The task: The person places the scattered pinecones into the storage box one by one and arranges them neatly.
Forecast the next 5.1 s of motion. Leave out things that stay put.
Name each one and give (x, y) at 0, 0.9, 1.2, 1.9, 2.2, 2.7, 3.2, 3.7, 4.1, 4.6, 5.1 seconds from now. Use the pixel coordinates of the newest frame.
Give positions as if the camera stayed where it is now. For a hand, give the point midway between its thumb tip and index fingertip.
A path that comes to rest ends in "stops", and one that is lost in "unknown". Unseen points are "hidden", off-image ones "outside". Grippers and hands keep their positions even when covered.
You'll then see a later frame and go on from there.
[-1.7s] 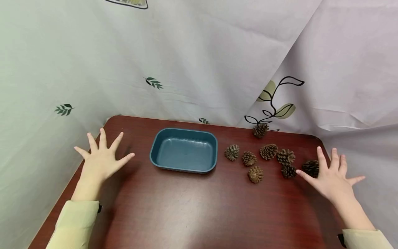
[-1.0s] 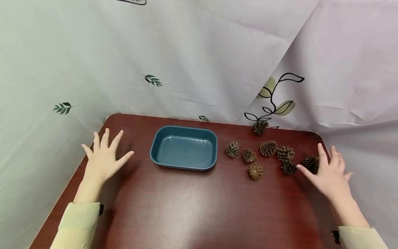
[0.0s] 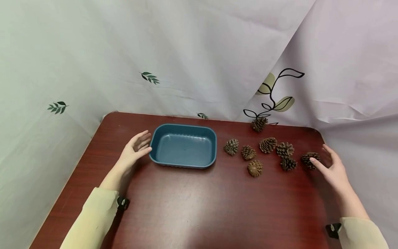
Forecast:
brown pinecone: (310, 160) (310, 160) (311, 159) (309, 158) (309, 155) (304, 147) (290, 140) (275, 139) (258, 140) (238, 141) (222, 144)
right hand: (319, 151) (314, 154) (313, 158) (312, 158) (311, 155) (307, 147) (294, 139) (277, 139) (259, 139) (240, 141) (222, 143)

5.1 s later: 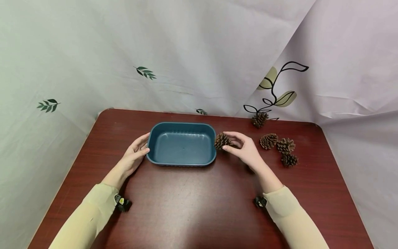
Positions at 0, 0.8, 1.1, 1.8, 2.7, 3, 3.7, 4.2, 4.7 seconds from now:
brown pinecone: (222, 142) (198, 145) (191, 146) (177, 148) (167, 151) (165, 152) (163, 153) stops
right hand: (222, 140) (195, 144) (188, 145) (172, 148) (159, 153) (156, 154) (154, 154) (155, 152) (165, 145)

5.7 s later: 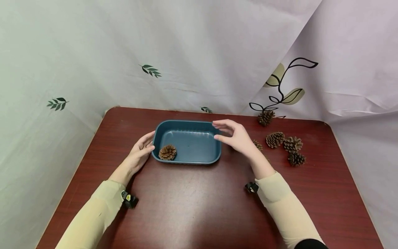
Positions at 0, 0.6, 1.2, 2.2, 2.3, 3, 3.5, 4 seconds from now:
right hand: (211, 130) (233, 128) (240, 132) (239, 137) (239, 137) (237, 138) (237, 136) (237, 131)

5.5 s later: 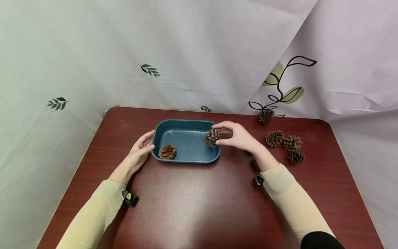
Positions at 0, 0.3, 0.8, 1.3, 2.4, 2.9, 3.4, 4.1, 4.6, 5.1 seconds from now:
grayish-brown pinecone: (212, 138) (206, 140) (197, 145) (189, 149) (182, 150) stops
right hand: (212, 135) (205, 138) (195, 143) (186, 147) (176, 151) (176, 150) (176, 151) (174, 152) (177, 149) (188, 144)

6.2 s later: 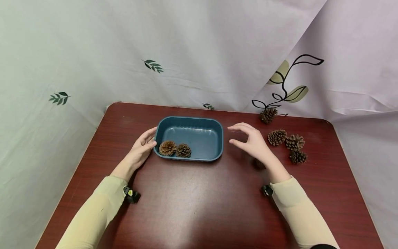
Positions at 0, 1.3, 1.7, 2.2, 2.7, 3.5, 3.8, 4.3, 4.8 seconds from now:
small brown pinecone: (256, 144) (256, 144) (256, 144) (256, 144) (256, 143) (255, 140) (252, 138) (247, 137) (237, 136)
right hand: (227, 135) (248, 140) (249, 140) (249, 141) (248, 143) (248, 139) (246, 137) (240, 135) (229, 136)

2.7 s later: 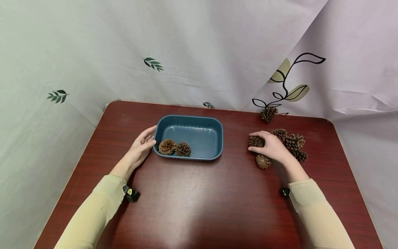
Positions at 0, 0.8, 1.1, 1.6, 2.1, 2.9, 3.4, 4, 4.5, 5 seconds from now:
small brown pinecone: (256, 142) (255, 140) (253, 137) (247, 136) (237, 136) (215, 136) (207, 137) (202, 141) (198, 143) (197, 144)
right hand: (248, 142) (248, 138) (247, 136) (240, 135) (229, 135) (206, 135) (198, 137) (191, 142) (188, 145) (187, 147)

